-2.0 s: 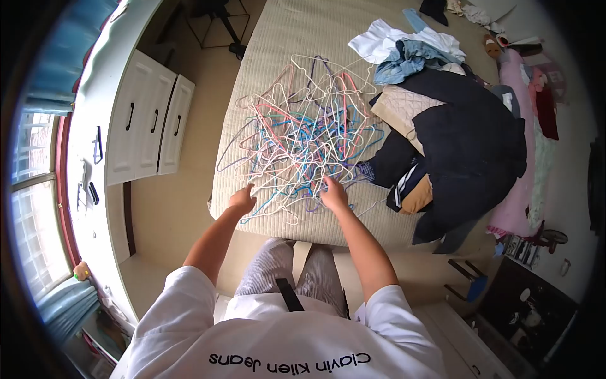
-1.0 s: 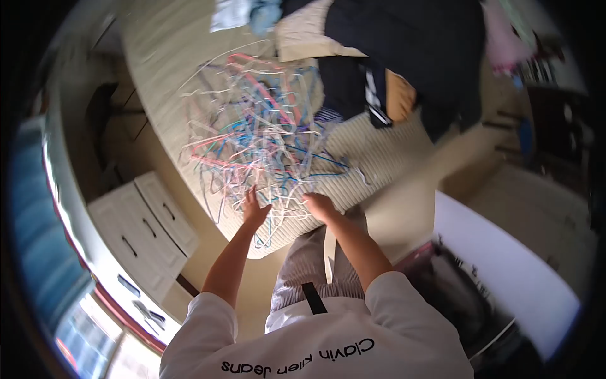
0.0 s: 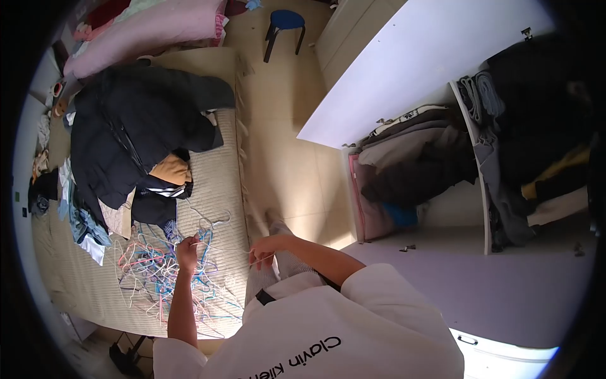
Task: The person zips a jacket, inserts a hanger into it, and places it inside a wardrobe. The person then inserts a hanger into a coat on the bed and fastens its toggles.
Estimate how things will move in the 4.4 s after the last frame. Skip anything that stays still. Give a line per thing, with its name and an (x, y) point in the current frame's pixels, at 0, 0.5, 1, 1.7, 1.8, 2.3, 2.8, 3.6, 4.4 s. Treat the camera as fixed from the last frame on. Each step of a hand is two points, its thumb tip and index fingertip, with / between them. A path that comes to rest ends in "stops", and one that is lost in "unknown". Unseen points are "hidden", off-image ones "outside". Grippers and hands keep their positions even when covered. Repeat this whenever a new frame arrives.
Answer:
white wire hanger: (223, 246) (248, 215) (275, 183) (226, 138) (216, 134) (173, 153) (181, 106) (168, 80) (156, 49)
left hand: (196, 236)/(198, 244) (219, 198)/(218, 206) (246, 165)/(246, 172) (227, 176)/(211, 172) (233, 171)/(224, 170) (215, 168)/(214, 165) (222, 113)/(221, 114) (193, 110)/(192, 110) (150, 77)/(134, 78)
right hand: (254, 261)/(253, 264) (276, 226)/(276, 232) (302, 188)/(302, 194) (270, 164)/(265, 166) (257, 168)/(252, 169) (220, 174)/(218, 174) (228, 114)/(225, 118) (207, 101)/(206, 101) (178, 65)/(180, 65)

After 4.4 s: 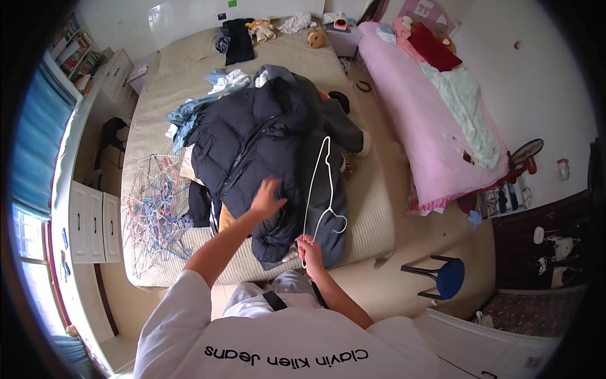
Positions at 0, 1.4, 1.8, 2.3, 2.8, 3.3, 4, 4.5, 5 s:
white wire hanger: (322, 194) (304, 155) (309, 182) (322, 186) (363, 142) (269, 118) (201, 176) (170, 257) (178, 266)
black puffer jacket: (251, 152) (243, 178) (248, 205) (258, 223) (273, 219) (235, 228) (221, 247) stops
left hand: (284, 201)/(280, 178) (285, 237)/(288, 228) (297, 290)/(298, 278) (261, 212)/(233, 184) (188, 239)/(184, 223) (151, 296)/(149, 268) (168, 243)/(163, 241) (158, 237)/(157, 235) (153, 236)/(155, 235)
right hand: (298, 239)/(298, 241) (281, 199)/(291, 200) (296, 248)/(291, 230) (309, 272)/(287, 240) (343, 213)/(330, 188) (273, 183)/(254, 167) (211, 241)/(210, 230) (203, 289)/(194, 266) (199, 276)/(201, 263)

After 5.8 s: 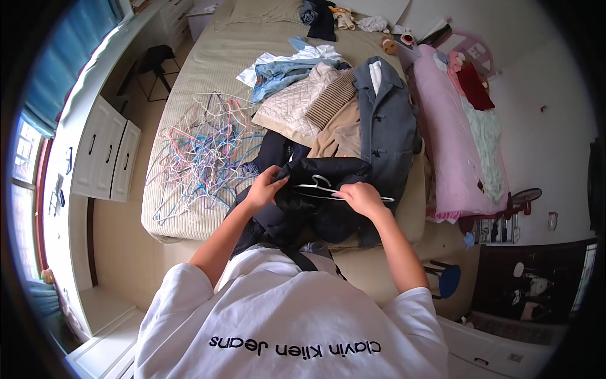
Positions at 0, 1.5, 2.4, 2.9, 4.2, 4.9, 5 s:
white wire hanger: (327, 191) (329, 208) (320, 210) (320, 209) (305, 200) (313, 192) (316, 193)
black puffer jacket: (308, 207) (293, 204) (298, 209) (301, 210) (306, 208) (311, 202) (311, 205)
left hand: (287, 178)/(285, 174) (233, 189)/(240, 177) (267, 215)/(277, 189) (280, 211)/(290, 195) (265, 206)/(262, 200) (270, 194)/(267, 196) (282, 205)/(278, 207)
right hand: (338, 195)/(347, 198) (330, 207)/(332, 205) (322, 211)/(324, 213) (321, 213)/(321, 214) (356, 191)/(352, 190) (359, 188)/(364, 204) (340, 191)/(348, 208)

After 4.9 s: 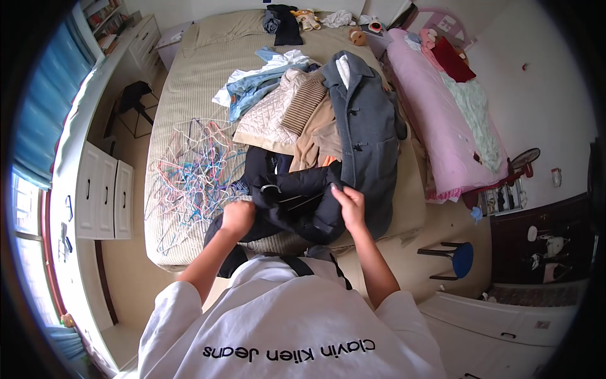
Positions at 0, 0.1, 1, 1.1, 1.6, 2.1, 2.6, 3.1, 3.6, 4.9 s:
white wire hanger: (289, 201) (292, 201) (287, 202) (287, 202) (297, 194) (299, 194) (304, 182) (308, 185) (312, 175) (349, 210)
black puffer jacket: (289, 210) (289, 213) (288, 215) (287, 212) (293, 210) (295, 207) (297, 204) (299, 204) (304, 203) (338, 235)
left hand: (251, 210)/(249, 212) (263, 218)/(261, 220) (269, 221)/(270, 216) (264, 217)/(266, 212) (267, 210)/(270, 204) (267, 206)/(266, 202) (254, 197)/(247, 192) (246, 202)/(242, 190) (242, 207)/(237, 202) (355, 257)/(341, 259)
right hand: (333, 189)/(341, 203) (312, 196)/(324, 210) (310, 221)/(315, 221) (340, 199)/(344, 192) (339, 193)/(345, 192) (350, 193)/(353, 188) (361, 190)/(368, 193) (366, 192)/(373, 194) (384, 180)/(384, 178) (401, 235)/(403, 236)

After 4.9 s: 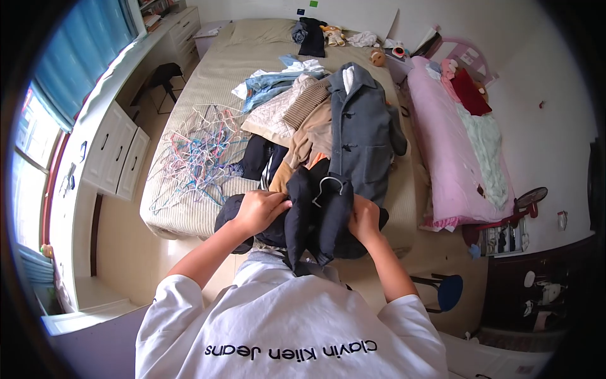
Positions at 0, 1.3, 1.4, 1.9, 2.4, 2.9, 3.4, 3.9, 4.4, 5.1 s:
white wire hanger: (320, 194) (270, 177) (272, 154) (261, 134) (261, 134) (261, 134) (261, 134) (261, 134) (261, 141) (260, 149)
black puffer jacket: (308, 220) (275, 212) (273, 203) (275, 187) (275, 187) (275, 187) (272, 186) (269, 180) (266, 181) (275, 186)
left hand: (290, 205)/(278, 204) (244, 192)/(231, 195) (247, 161)/(237, 161) (242, 192)/(242, 191) (245, 204)/(248, 205) (255, 208)/(258, 210) (264, 207)/(264, 209) (267, 193)/(265, 196) (268, 199)/(262, 208) (254, 144)/(246, 134)
right hand: (349, 205)/(351, 206) (317, 195)/(333, 196) (316, 168)/(328, 171) (302, 203)/(305, 200) (272, 196)/(271, 197) (270, 187)/(279, 185) (266, 188)/(267, 191) (263, 178)/(262, 183) (246, 140)/(243, 144) (245, 163)/(245, 171)

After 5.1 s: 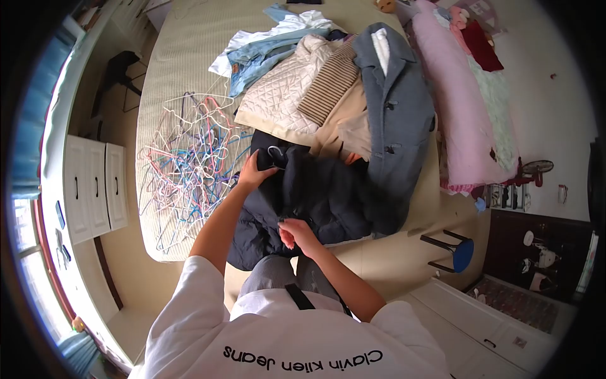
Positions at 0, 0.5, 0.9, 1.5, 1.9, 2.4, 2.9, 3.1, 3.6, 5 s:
white wire hanger: (276, 159) (292, 189) (292, 209) (328, 230) (356, 218) (359, 235) (386, 233) (384, 218) (338, 182) (418, 239)
black puffer jacket: (305, 204) (308, 218) (299, 233) (323, 245) (332, 244) (344, 255) (361, 247) (369, 246) (355, 224) (383, 256)
left hand: (273, 170)/(256, 151) (294, 198)/(284, 190) (287, 220)/(283, 210) (328, 236)/(340, 222) (301, 283)/(288, 263) (319, 296)/(312, 284) (359, 287)/(352, 273) (351, 279)/(345, 272) (320, 275)/(311, 271) (368, 294)/(357, 277)
right hand: (282, 223)/(285, 235) (316, 221)/(329, 207) (302, 226)/(309, 227) (342, 265)/(342, 259) (396, 266)/(394, 259) (391, 293)/(395, 289) (429, 295)/(423, 288) (471, 281)/(479, 269) (451, 219)/(447, 219) (488, 297)/(476, 305)

